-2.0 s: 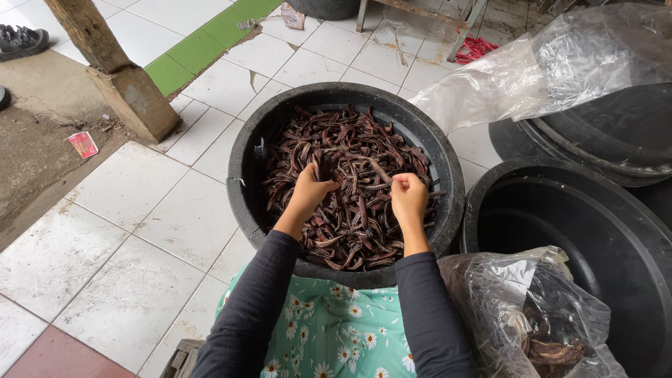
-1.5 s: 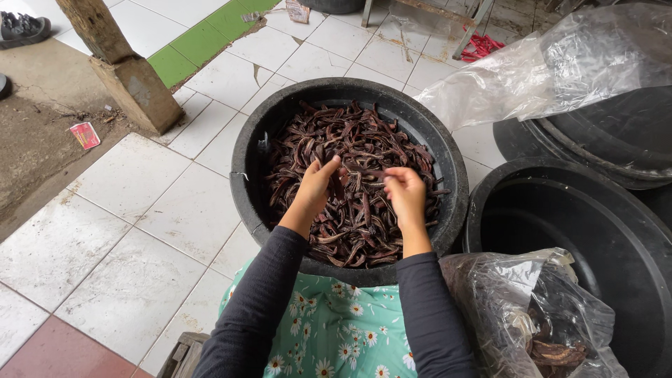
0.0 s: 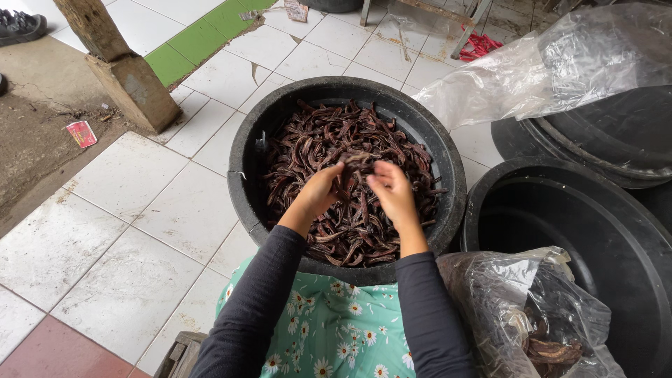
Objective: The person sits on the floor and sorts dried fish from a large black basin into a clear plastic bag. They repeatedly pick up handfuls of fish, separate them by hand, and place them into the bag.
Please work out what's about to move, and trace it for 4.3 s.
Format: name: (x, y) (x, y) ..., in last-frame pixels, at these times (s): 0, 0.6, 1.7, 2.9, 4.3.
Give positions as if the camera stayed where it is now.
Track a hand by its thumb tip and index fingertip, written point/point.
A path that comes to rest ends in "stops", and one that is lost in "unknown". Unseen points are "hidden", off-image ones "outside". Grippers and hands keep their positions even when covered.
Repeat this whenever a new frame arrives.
clump of dried brown fish strips: (352, 170) (330, 174) (320, 146) (362, 168) (345, 179)
left hand: (342, 162)/(352, 171) (321, 156)/(330, 160) (338, 155)/(331, 151) (357, 172)/(358, 173) (349, 165)/(348, 174)
right hand: (369, 178)/(378, 164) (377, 169)/(379, 171) (406, 172)/(404, 168) (374, 174)/(373, 171) (391, 171)/(398, 160)

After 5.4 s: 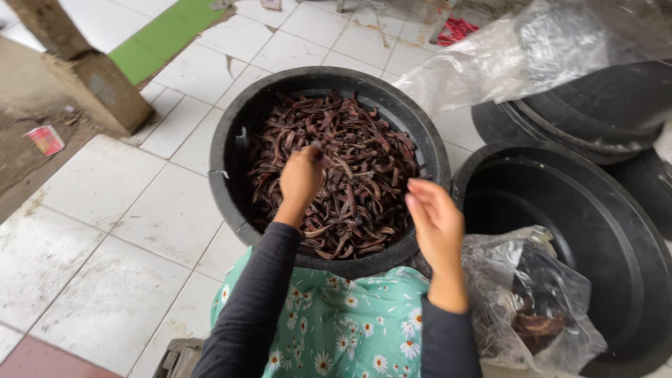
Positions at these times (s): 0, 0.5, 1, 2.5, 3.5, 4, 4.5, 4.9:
clump of dried brown fish strips: hidden hidden hidden (493, 291) (389, 159) (362, 168) (355, 167) (330, 172)
left hand: (322, 159)/(316, 150) (300, 160)/(288, 137) (304, 157)/(289, 138) (310, 161)/(297, 143) (374, 177)/(370, 154) (347, 167)/(346, 152) (333, 160)/(330, 172) (318, 152)/(323, 155)
right hand: (409, 199)/(412, 183) (553, 298)/(552, 283) (467, 293)/(472, 250) (475, 286)/(483, 254) (409, 149)/(413, 144) (385, 170)/(390, 169) (361, 177)/(368, 165) (362, 171)/(344, 164)

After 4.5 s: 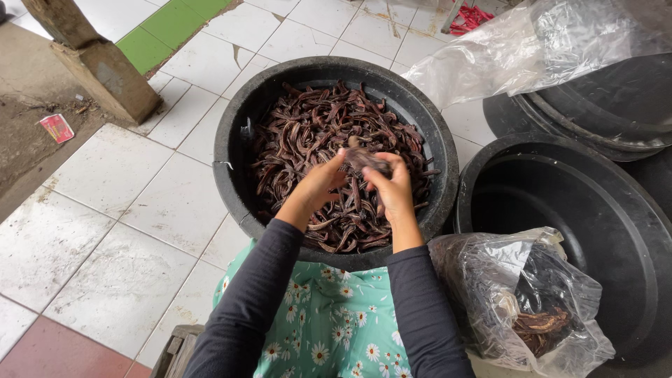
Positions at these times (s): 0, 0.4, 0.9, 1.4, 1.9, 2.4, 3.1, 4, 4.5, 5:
clump of dried brown fish strips: (361, 161) (336, 166) (333, 156) (331, 156) (341, 165) (290, 142) (298, 159) (320, 161) (322, 155) (349, 163)
left hand: (339, 153)/(336, 166) (324, 145)/(329, 148) (339, 159)/(331, 154) (340, 163)/(328, 148) (359, 182)/(348, 155) (308, 142)/(296, 135) (293, 144)/(295, 141) (328, 167)/(326, 158) (328, 164)/(329, 154) (344, 158)/(346, 160)
right hand: (367, 171)/(375, 159) (368, 166)/(350, 157) (368, 169)/(364, 160) (348, 178)/(351, 163) (367, 163)/(367, 155) (365, 180)/(365, 160) (382, 164)/(377, 161) (345, 175)/(345, 164) (356, 168)/(357, 164) (355, 170)/(356, 166)

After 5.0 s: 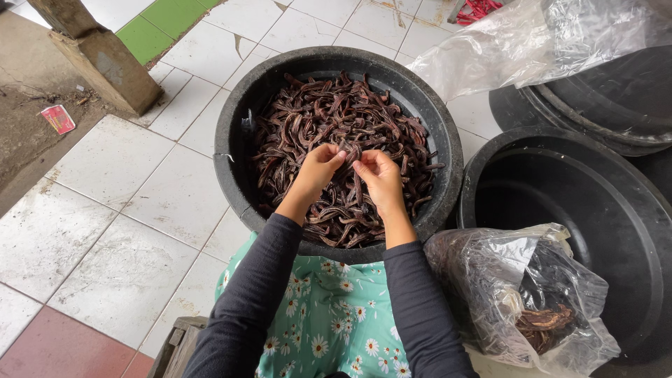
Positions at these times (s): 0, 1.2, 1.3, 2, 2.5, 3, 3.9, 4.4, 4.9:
large clump of dried brown fish strips: hidden hidden hidden hidden hidden (512, 307) (561, 180) (360, 152) (362, 166)
left hand: (345, 150)/(347, 152) (337, 159)/(335, 158) (344, 161)/(340, 159) (300, 137)/(284, 125) (307, 132)/(303, 126) (320, 137)/(317, 131) (375, 163)/(379, 154) (351, 143)/(368, 142) (358, 150)/(370, 148)
right hand: (356, 162)/(358, 159) (347, 168)/(353, 160) (349, 165)/(350, 163) (355, 166)/(359, 160) (556, 282)/(565, 280) (518, 330)/(507, 288) (552, 199)/(546, 157) (360, 165)/(372, 142) (373, 158)/(376, 150)

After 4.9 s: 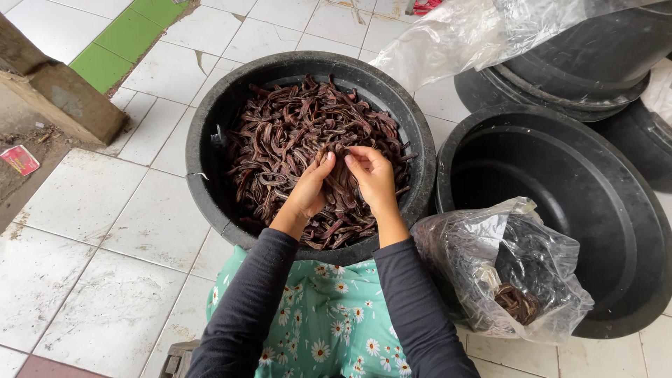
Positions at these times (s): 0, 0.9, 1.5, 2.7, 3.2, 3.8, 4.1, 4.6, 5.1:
large clump of dried brown fish strips: (336, 166) (315, 167) (292, 158) (330, 175) (301, 170) (317, 165) (278, 161) (320, 158) (317, 161)
left hand: (330, 152)/(342, 148) (318, 181)/(321, 161) (275, 142)/(298, 143) (339, 180)/(335, 169) (276, 140)/(296, 144) (318, 159)/(315, 155) (276, 153)/(256, 154) (326, 169)/(315, 148) (324, 182)/(313, 148)
right hand: (346, 157)/(347, 149) (334, 176)/(328, 171) (344, 168)/(350, 157) (339, 166)/(348, 156) (347, 158)/(358, 150) (326, 183)/(327, 169) (331, 178)/(333, 169) (333, 174)/(332, 169) (336, 167)/(343, 156)

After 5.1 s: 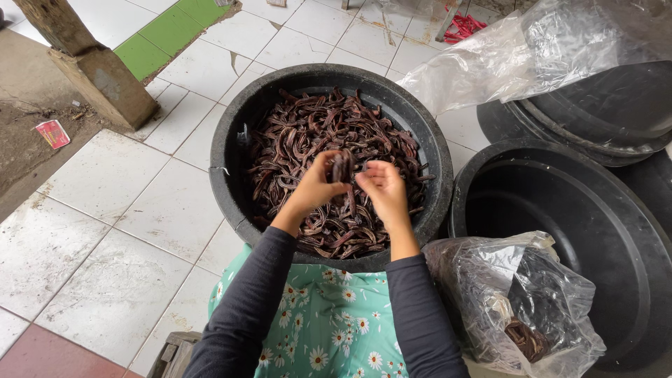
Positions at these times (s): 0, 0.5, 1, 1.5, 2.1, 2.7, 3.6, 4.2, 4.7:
large clump of dried brown fish strips: (340, 169) (345, 167) (298, 146) (338, 155) (338, 157) (316, 165) (351, 158) (358, 171) (347, 167)
left hand: (345, 190)/(337, 156) (347, 165)/(344, 148) (309, 150)/(299, 130) (347, 169)/(324, 142) (346, 156)/(334, 143) (302, 142)/(306, 148) (348, 167)/(349, 154) (348, 168)/(360, 164) (344, 159)/(356, 156)
right hand: (359, 177)/(366, 167) (371, 169)/(371, 167) (398, 167)/(410, 164) (352, 172)/(355, 168) (349, 179)/(355, 167) (399, 165)/(396, 161) (354, 176)/(358, 163) (372, 170)/(377, 153) (350, 183)/(370, 169)

